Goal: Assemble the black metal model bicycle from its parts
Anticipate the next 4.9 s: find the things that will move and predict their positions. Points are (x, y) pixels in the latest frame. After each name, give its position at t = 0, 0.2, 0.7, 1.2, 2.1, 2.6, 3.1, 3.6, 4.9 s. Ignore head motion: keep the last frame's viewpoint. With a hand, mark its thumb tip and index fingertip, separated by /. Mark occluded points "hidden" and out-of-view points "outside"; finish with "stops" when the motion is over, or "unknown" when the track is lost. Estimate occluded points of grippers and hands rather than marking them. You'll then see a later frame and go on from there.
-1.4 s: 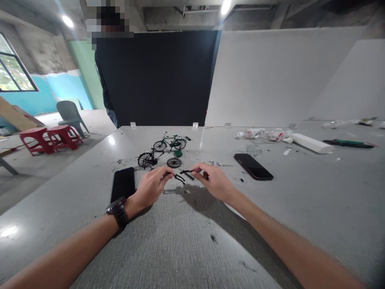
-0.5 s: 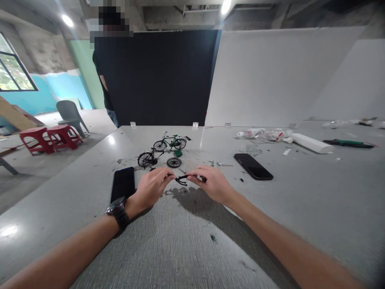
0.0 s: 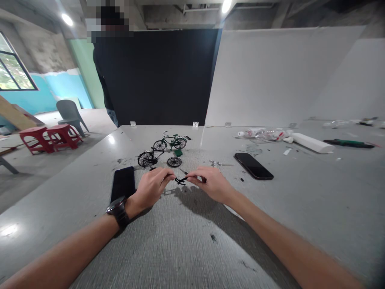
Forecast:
left hand: (173, 176)/(173, 178) (172, 175)/(173, 178) (173, 177)/(173, 178) (174, 177)/(173, 177) (180, 184)/(181, 179) (178, 180)/(176, 179) (180, 180)/(181, 176) (182, 181)/(179, 181) (178, 179)/(175, 174)
right hand: (188, 178)/(186, 180) (190, 178)/(187, 181) (188, 178)/(185, 178) (191, 179)/(188, 180) (183, 182)/(183, 181) (182, 181)/(181, 180) (183, 179)/(180, 179) (191, 169)/(189, 172) (212, 163)/(209, 165)

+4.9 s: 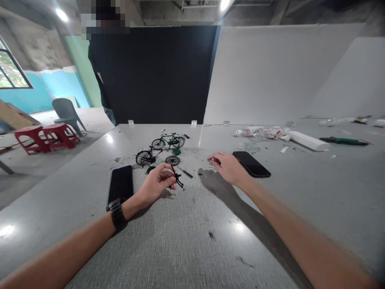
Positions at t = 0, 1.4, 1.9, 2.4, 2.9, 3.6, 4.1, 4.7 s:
left hand: (177, 178)/(174, 173) (175, 175)/(172, 165) (177, 177)/(174, 165) (177, 177)/(174, 165) (177, 177)/(175, 165) (178, 179)/(180, 167) stops
right hand: (210, 161)/(207, 163) (225, 168)/(221, 172) (224, 173)/(220, 177) (225, 172)/(220, 175) (218, 167)/(214, 171) (186, 175)/(181, 177) stops

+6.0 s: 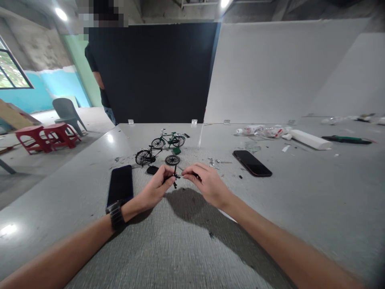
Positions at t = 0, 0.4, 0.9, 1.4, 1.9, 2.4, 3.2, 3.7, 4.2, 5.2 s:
black model bicycle front fork: (174, 177) (174, 176) (173, 174) (173, 174) (173, 174) (173, 175) (173, 176) (173, 174) (178, 174) (181, 173)
black curved model mudguard: (175, 178) (174, 178) (174, 177) (173, 176) (173, 176) (174, 176) (174, 176) (176, 172) (181, 173) (184, 169)
small black screwdriver: (194, 175) (191, 175) (187, 173) (187, 174) (186, 173) (187, 175) (190, 177) (188, 174) (194, 176) (199, 176)
left hand: (175, 176)/(175, 176) (174, 175)/(173, 175) (173, 174)/(172, 174) (173, 174)/(173, 173) (173, 174)/(172, 173) (174, 175)/(173, 174) (174, 178)/(173, 177) (175, 175)/(175, 171) (176, 176)/(177, 173) (180, 179)/(176, 191)

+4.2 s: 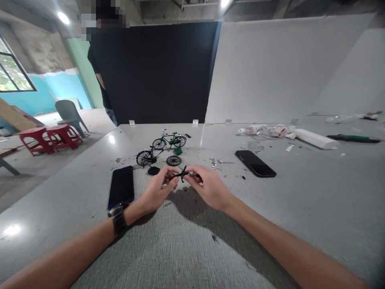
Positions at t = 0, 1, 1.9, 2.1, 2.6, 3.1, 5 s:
black model bicycle front fork: (180, 175) (183, 174) (181, 179) (181, 178) (177, 176) (178, 177) (164, 169)
black curved model mudguard: (183, 174) (185, 170) (180, 177) (180, 178) (179, 179) (179, 180) (168, 172)
small black screwdriver: (196, 177) (201, 177) (198, 182) (198, 183) (221, 161) hidden hidden
left hand: (178, 177)/(179, 174) (182, 181)/(178, 192) (183, 183)/(180, 179) (180, 180)/(179, 179) (178, 177)/(177, 176) (179, 178)/(178, 177) (168, 167)/(166, 171)
right hand: (185, 175)/(183, 174) (187, 176)/(185, 173) (183, 185)/(181, 181) (183, 184)/(180, 179) (216, 159)/(216, 163) (215, 171)/(214, 170) (172, 166)/(172, 164)

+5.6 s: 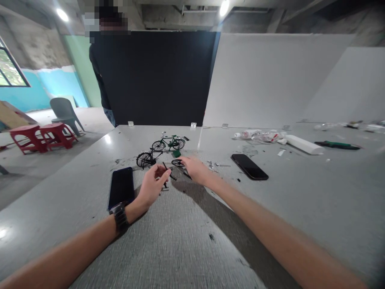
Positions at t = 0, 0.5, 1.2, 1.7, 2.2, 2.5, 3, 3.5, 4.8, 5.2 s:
black curved model mudguard: (170, 174) (166, 178) (173, 180) hidden hidden hidden (169, 183) stops
black spoked model wheel: (178, 163) (181, 164) (179, 171) (176, 173) (177, 174) (177, 174) (174, 171) stops
left hand: (171, 170)/(167, 174) (167, 166)/(164, 167) (172, 171)/(170, 169) (175, 173)/(175, 177) (175, 173)/(174, 179) (175, 174)/(173, 179) (172, 171)/(170, 178) stops
right hand: (185, 166)/(176, 161) (188, 159)/(182, 159) (180, 170)/(178, 168) (177, 172)/(174, 170) (179, 173)/(176, 170) (179, 172)/(177, 170) (178, 176)/(179, 166) (176, 175)/(177, 184) stops

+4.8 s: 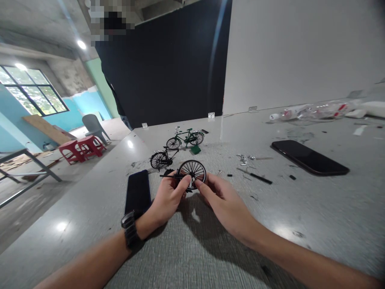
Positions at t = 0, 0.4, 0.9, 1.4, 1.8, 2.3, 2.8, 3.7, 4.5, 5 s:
right hand: (195, 179)/(197, 191) (195, 179)/(195, 190) (195, 179)/(196, 191) (195, 179)/(196, 190) (195, 178)/(198, 192) (195, 178)/(198, 191) (196, 179)/(198, 192) (231, 152)/(232, 158) unknown

